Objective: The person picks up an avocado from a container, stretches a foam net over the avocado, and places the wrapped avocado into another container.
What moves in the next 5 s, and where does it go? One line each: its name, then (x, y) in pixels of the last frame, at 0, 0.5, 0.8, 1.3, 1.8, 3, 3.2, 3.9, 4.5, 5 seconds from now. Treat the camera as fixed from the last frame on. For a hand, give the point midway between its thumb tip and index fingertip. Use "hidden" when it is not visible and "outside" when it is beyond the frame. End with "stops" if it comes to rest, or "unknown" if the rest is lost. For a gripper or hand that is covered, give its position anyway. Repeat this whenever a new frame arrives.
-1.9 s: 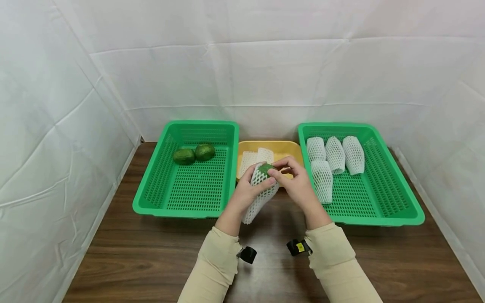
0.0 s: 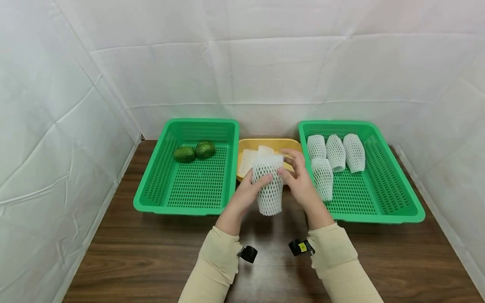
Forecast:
green avocado: (268, 182) (280, 172) (332, 153) (348, 172) (342, 176) stops
white foam net: (268, 185) (280, 174) (331, 154) (349, 174) (342, 179) stops
left hand: (274, 171) (258, 162) (232, 172) (237, 184) (238, 184) (237, 184) (238, 184) (204, 128) (194, 152) (193, 159)
right hand: (276, 161) (285, 162) (329, 147) (347, 165) (343, 169) unknown

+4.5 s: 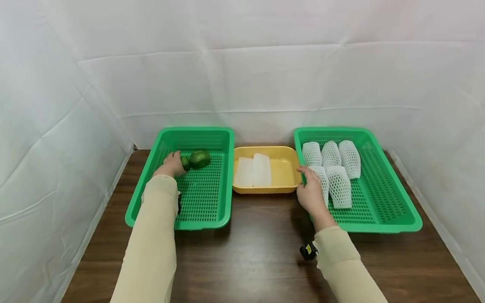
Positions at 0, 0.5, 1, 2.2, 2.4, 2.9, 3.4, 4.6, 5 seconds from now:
green avocado: (183, 163) (183, 168) (186, 176) (194, 183) (193, 177) (201, 164) (218, 180) (265, 190) (269, 206)
left hand: (188, 161) (187, 167) (189, 175) (201, 177) (200, 174) (207, 163) (224, 178) (265, 189) (269, 203)

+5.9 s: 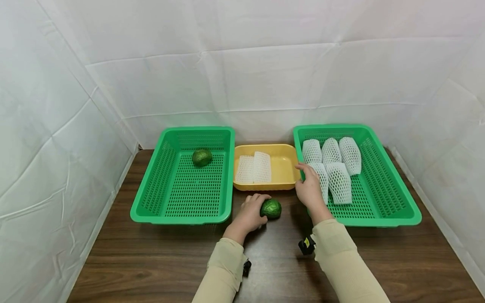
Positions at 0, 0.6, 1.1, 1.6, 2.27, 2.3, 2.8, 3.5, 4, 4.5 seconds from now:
white foam net: (262, 167) (262, 167) (262, 167) (262, 167) (263, 157) (263, 155) (243, 176) stops
left hand: (270, 205) (268, 198) (241, 184) (242, 185) (241, 186) (241, 186) (242, 180) (241, 179) (240, 181) (232, 181)
right hand: (298, 172) (297, 171) (266, 164) (267, 172) (271, 161) (271, 161) (252, 180) (250, 177) (252, 176) (266, 170)

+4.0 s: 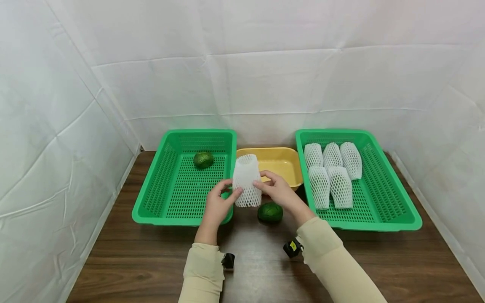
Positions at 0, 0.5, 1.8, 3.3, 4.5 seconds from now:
green avocado: (270, 213) (270, 213) (270, 211) (251, 168) (256, 189)
white foam net: (246, 180) (249, 180) (242, 184) (242, 183) (256, 193)
left hand: (242, 184) (234, 184) (243, 183) (248, 179) (248, 156)
right hand: (255, 179) (268, 173) (274, 206) (258, 164) (255, 173)

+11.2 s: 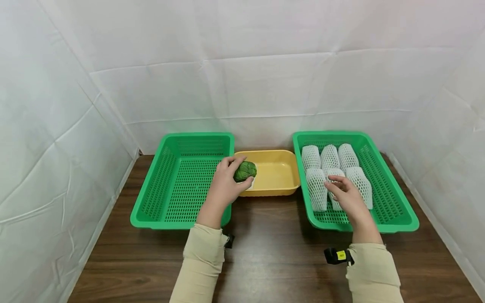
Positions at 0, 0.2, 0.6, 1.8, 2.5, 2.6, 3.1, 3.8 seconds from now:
green avocado: hidden (251, 176) (260, 184) (268, 206) (267, 210) stops

